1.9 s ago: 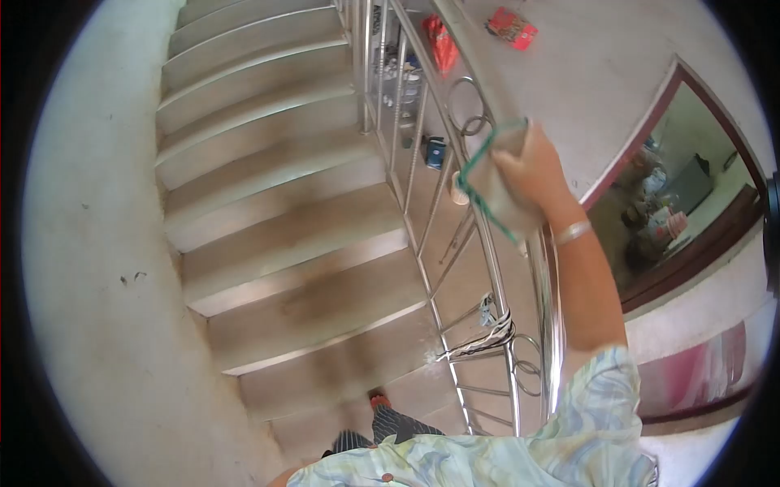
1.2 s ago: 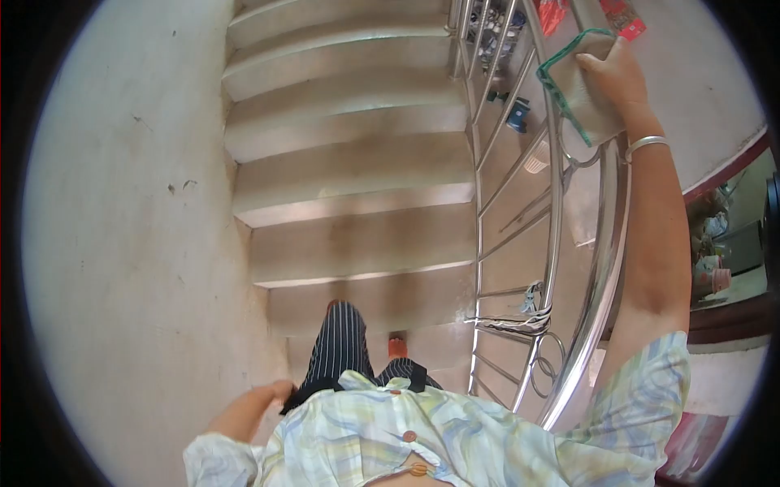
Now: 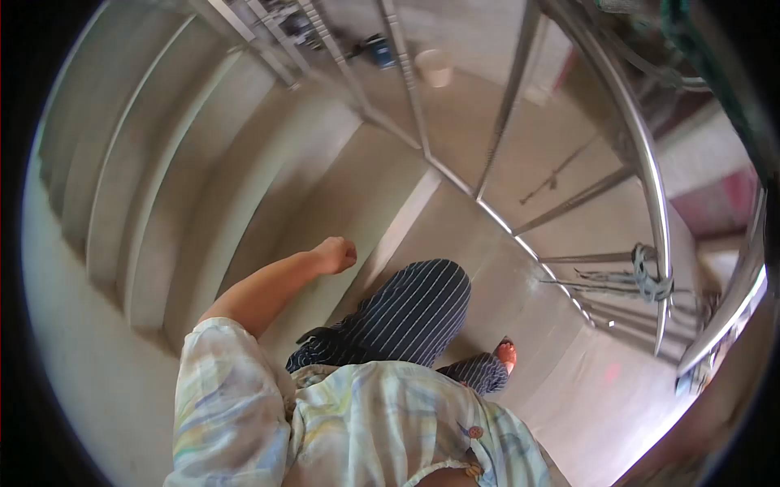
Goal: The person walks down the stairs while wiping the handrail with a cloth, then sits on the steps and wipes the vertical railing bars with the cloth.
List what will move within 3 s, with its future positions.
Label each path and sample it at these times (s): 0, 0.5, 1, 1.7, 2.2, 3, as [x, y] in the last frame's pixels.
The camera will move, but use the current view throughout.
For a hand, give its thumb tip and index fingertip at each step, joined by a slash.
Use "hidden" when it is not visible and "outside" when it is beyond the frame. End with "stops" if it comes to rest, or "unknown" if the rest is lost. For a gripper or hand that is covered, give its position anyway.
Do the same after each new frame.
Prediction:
green-edged cleaning cloth: [713, 55] [701, 25] hidden hidden [452, 289] [468, 90]
left hand: [350, 261]/[350, 259] [407, 197]/[409, 196] [428, 187]/[433, 187] [461, 247]/[464, 250] [444, 261]/[478, 239] [473, 83]/[485, 69]

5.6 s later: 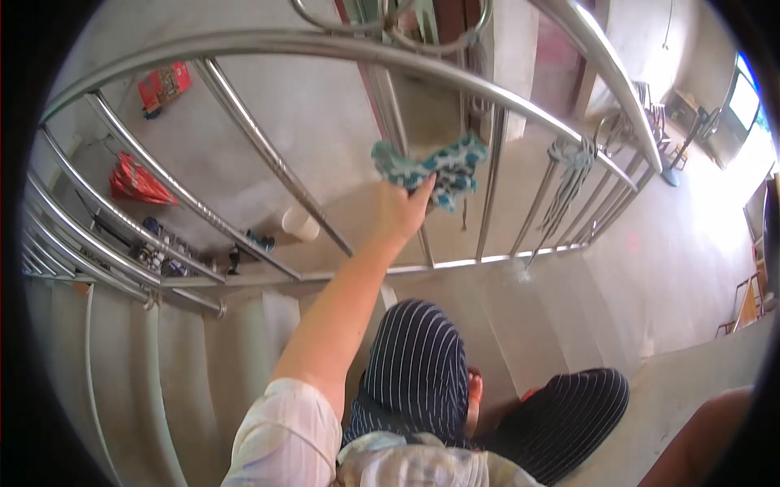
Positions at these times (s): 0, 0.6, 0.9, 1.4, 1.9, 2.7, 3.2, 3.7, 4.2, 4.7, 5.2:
green-edged cleaning cloth: [431, 169] [432, 175] [431, 178] [433, 180] [419, 156] [396, 127] [433, 254] [418, 140] [405, 133] [408, 246] [243, 180]
left hand: [434, 179]/[426, 173] [433, 185]/[429, 184] [432, 188]/[428, 187] [435, 193]/[429, 188] [414, 173]/[412, 163] [397, 130]/[386, 118] [430, 256]/[425, 242] [420, 143]/[403, 134] [400, 137]/[391, 132] [401, 245]/[404, 241] [213, 198]/[215, 183]
right hand: [459, 376]/[458, 377] [478, 372]/[477, 372] [529, 377]/[531, 377] [616, 461]/[631, 464] [566, 357]/[543, 357] [539, 326]/[530, 325] [532, 327]/[525, 326] [534, 334]/[528, 328] [531, 340]/[528, 333] [527, 347]/[526, 334] [512, 352]/[514, 340]

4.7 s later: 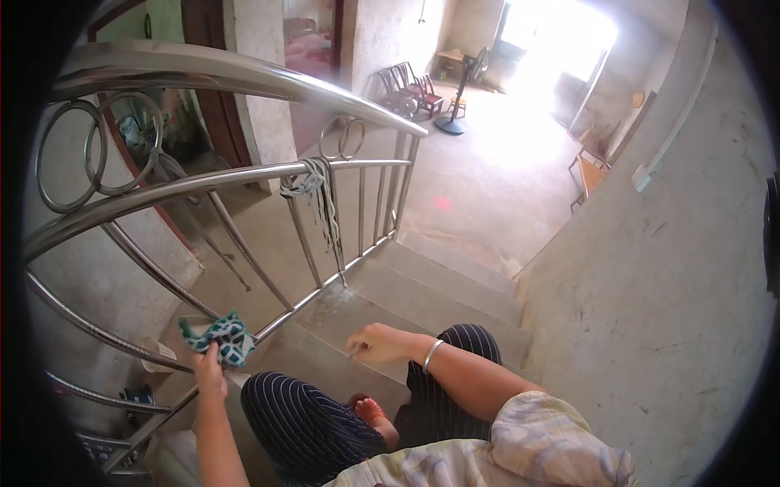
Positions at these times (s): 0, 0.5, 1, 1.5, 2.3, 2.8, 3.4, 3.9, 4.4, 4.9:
green-edged cleaning cloth: [218, 337] [84, 350] [170, 365] [77, 311] [78, 325] [59, 313] [141, 368] hidden [85, 386] [116, 396]
left hand: [212, 340]/[214, 335] [76, 376]/[71, 362] [163, 354]/[155, 349] [71, 302]/[69, 304] [86, 308]/[78, 311] [78, 308]/[73, 308] [142, 366]/[133, 361] unknown
right hand: [356, 360]/[351, 350] [351, 371]/[348, 359] [351, 379]/[350, 368] [352, 380]/[349, 369] [352, 384]/[350, 370] stops

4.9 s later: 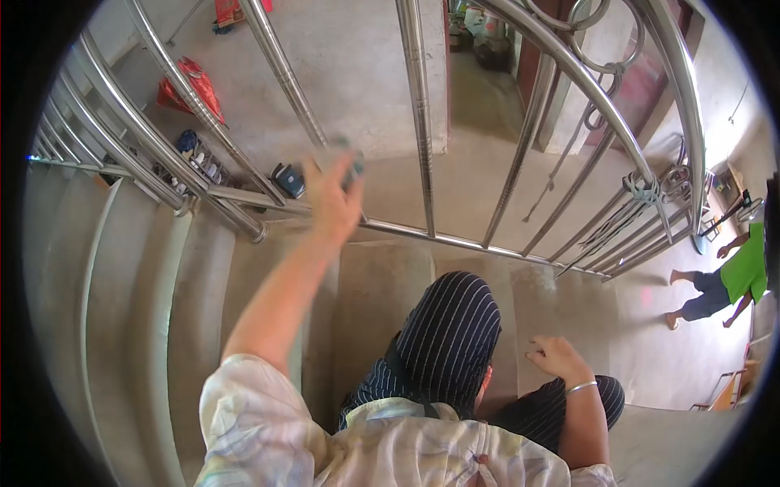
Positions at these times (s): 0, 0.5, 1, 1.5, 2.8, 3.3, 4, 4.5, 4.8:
green-edged cleaning cloth: [345, 166] [182, 98] [153, 27] [218, 141] [256, 202] [293, 215] [292, 211] [303, 219] [342, 226]
left hand: [355, 179]/[351, 154] [214, 107]/[192, 74] [163, 7]/[145, 17] [247, 136]/[240, 136] [265, 216]/[255, 181] [292, 201]/[294, 198] [296, 197]/[305, 197] [295, 207]/[312, 204] [336, 210]/[352, 206]

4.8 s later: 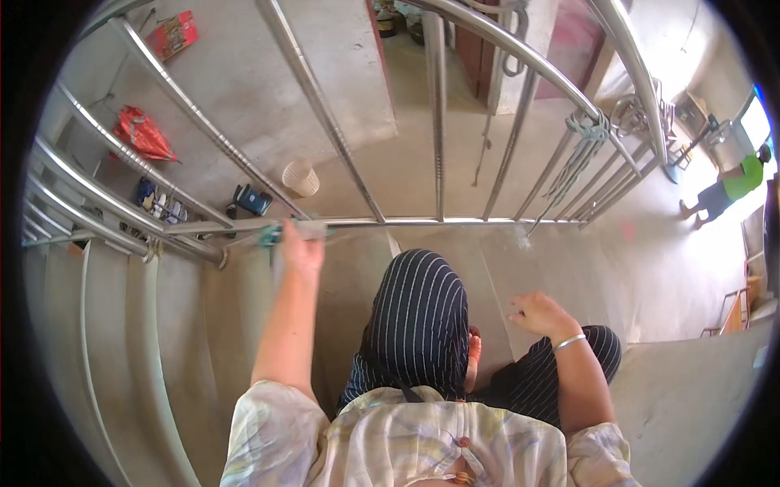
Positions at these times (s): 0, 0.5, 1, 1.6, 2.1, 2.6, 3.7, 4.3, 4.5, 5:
green-edged cleaning cloth: [292, 233] [179, 235] [222, 233] [296, 225] [344, 242] [361, 227] [366, 195] [369, 190] [380, 215] [437, 51]
left hand: [284, 219]/[298, 211] [176, 221]/[180, 217] [217, 219]/[224, 218] [301, 236]/[292, 209] [339, 255]/[347, 224] [362, 237]/[363, 217] [390, 198]/[377, 192] [383, 194]/[360, 177] [396, 218]/[387, 210] [460, 67]/[446, 58]
right hand: [514, 320]/[515, 306] [520, 324]/[521, 310] [518, 321]/[520, 308] [520, 321]/[522, 310] [521, 322]/[525, 313] [518, 323]/[519, 307] [513, 321]/[517, 307] [517, 324]/[522, 314] [520, 329]/[527, 320] [524, 335]/[528, 319]

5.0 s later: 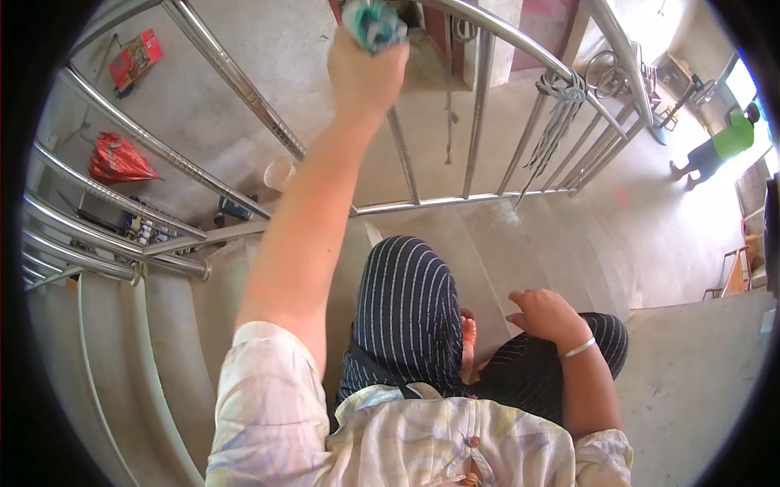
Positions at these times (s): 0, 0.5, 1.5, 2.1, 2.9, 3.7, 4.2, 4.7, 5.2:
green-edged cleaning cloth: [374, 26] [405, 179] [454, 223] [474, 211] [482, 214] [491, 230] [465, 213] [501, 240] [329, 101]
left hand: [401, 38]/[385, 31] [422, 188]/[417, 187] [447, 209]/[457, 210] [427, 191]/[429, 184] [418, 240]/[431, 225] [471, 249]/[471, 183] [443, 197]/[452, 199] [454, 205]/[460, 212] [310, 105]/[339, 82]
right hand: [513, 318]/[517, 300] [444, 288]/[447, 280] [487, 234]/[486, 216] [496, 212]/[496, 206] [525, 186]/[522, 167] [513, 194]/[504, 186] [494, 198]/[485, 199] [498, 222]/[482, 203] [524, 198]/[503, 183]

